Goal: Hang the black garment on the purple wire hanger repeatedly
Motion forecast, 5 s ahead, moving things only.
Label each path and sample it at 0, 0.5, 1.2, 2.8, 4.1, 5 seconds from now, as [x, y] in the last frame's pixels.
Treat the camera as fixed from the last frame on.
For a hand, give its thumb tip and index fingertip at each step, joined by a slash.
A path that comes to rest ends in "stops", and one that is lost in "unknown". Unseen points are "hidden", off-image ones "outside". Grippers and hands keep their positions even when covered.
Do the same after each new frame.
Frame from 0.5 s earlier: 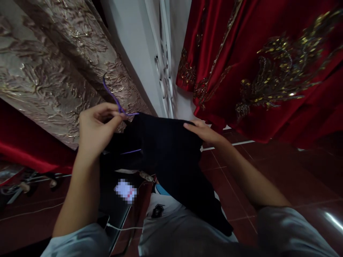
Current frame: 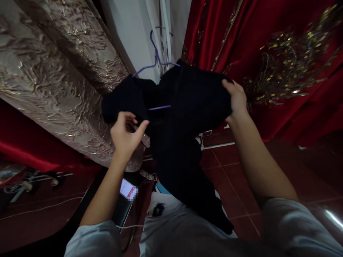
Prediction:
black garment: [176, 136] [181, 139] [179, 141] [179, 141] [184, 164] [180, 157]
purple wire hanger: [158, 68] [163, 85] [163, 85] [163, 85] [163, 85] [166, 87]
left hand: [147, 121]/[134, 117] [167, 125]/[162, 124] [174, 148]/[175, 146] unknown
right hand: [220, 79]/[218, 82] [222, 112]/[230, 109] [174, 144]/[177, 155] [181, 139]/[180, 144] [188, 131]/[187, 132] [192, 118]/[190, 117]

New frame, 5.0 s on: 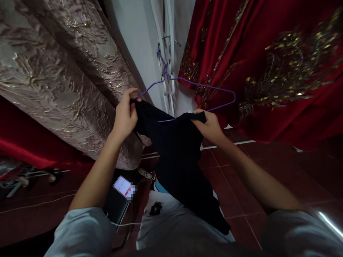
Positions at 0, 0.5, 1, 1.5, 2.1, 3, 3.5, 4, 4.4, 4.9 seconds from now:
black garment: [180, 157] [182, 139] [180, 139] [179, 166] [173, 156] [175, 144] [173, 143] [179, 136] [181, 143] [180, 142]
purple wire hanger: [168, 84] [165, 78] [163, 79] [125, 107] [165, 107] [175, 80] stops
left hand: [138, 104]/[142, 96] [133, 93]/[133, 93] [137, 96]/[137, 95] [131, 98]/[132, 101] [148, 114]/[153, 112] [146, 136]/[139, 128] [147, 145]/[139, 137] [175, 145]/[175, 145] [177, 127]/[179, 118] unknown

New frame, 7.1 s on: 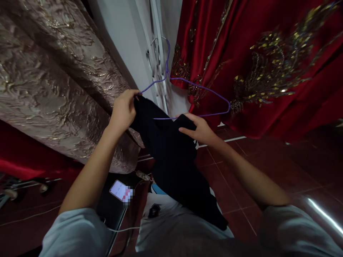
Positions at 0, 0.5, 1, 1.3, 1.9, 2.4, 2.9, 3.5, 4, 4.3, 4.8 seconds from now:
black garment: [174, 157] [177, 138] [177, 140] [181, 125] [176, 171] [167, 125] [172, 146] [172, 140] [174, 140] [173, 145] [171, 149]
purple wire hanger: [169, 86] [160, 79] [165, 81] [175, 56] [142, 145] [140, 53] [153, 85] stops
left hand: [135, 98]/[141, 96] [133, 91]/[135, 91] [129, 101]/[131, 99] [138, 99]/[139, 90] [138, 146]/[145, 144] [127, 111]/[130, 101] [161, 137]/[162, 134] [170, 147]/[161, 140] [172, 143]/[173, 144] [166, 126]/[163, 117] unknown
right hand: [182, 128]/[179, 119] [207, 92]/[203, 98] [225, 84]/[204, 99] [228, 92]/[220, 100] [179, 136]/[175, 123] [203, 59]/[197, 73] [206, 112]/[215, 104] [171, 142]/[174, 153] [163, 102]/[164, 113] [164, 92]/[166, 105] [157, 130]/[165, 137]

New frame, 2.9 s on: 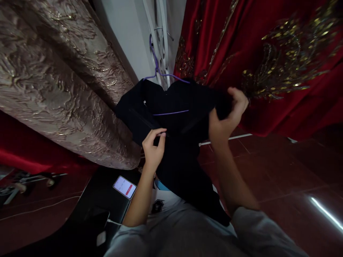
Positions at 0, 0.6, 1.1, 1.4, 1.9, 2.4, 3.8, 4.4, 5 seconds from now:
black garment: [176, 143] [175, 137] [178, 137] [178, 141] [174, 145] [177, 167] [179, 153] [177, 151] [181, 138]
purple wire hanger: [159, 77] [159, 77] [159, 77] [159, 77] [159, 77] [159, 77] [159, 77] [166, 81] [159, 75]
left hand: [164, 133]/[165, 130] [173, 143]/[165, 137] [175, 140]/[176, 141] [170, 122]/[167, 113] unknown
right hand: [211, 107]/[221, 100] [175, 138]/[177, 150] [167, 97]/[169, 109] [169, 86]/[171, 100] [160, 127]/[169, 133] [166, 147]/[170, 136] [185, 115]/[185, 114] [203, 109]/[200, 105] unknown

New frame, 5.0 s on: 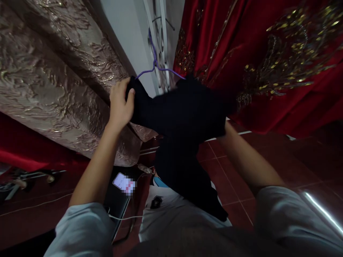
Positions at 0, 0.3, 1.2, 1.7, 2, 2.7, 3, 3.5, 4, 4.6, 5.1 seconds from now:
black garment: [180, 136] [179, 131] [174, 166] [172, 127] [176, 136] [178, 132] [181, 133] [178, 132] [180, 136] stops
purple wire hanger: [156, 70] [158, 70] [146, 117] [179, 52] [169, 68] [172, 71] stops
left hand: [137, 89]/[135, 83] [128, 91]/[131, 93] [168, 115]/[152, 132] unknown

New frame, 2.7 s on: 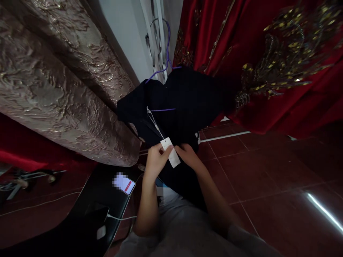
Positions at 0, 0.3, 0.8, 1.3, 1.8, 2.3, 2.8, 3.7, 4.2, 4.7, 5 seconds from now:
black garment: [177, 132] [180, 133] [177, 132] [178, 137] [177, 138] [178, 138] [174, 140] [179, 166] [184, 156] [178, 149] [177, 149]
left hand: [170, 145]/[168, 146] [171, 134]/[161, 123] [174, 147]/[174, 147] [168, 125]/[168, 117] [126, 96]/[126, 95] [139, 117]/[137, 117] [155, 124]/[155, 121] [179, 130]/[187, 139] [166, 144]/[168, 140] [157, 149]/[159, 151] [151, 147]/[147, 147]
right hand: [175, 147]/[176, 152] [176, 149]/[178, 158] [172, 144]/[174, 153] [167, 83]/[170, 98] [166, 113]/[171, 121] [187, 131]/[187, 139] [166, 141]/[168, 141] [182, 149]/[183, 153] unknown

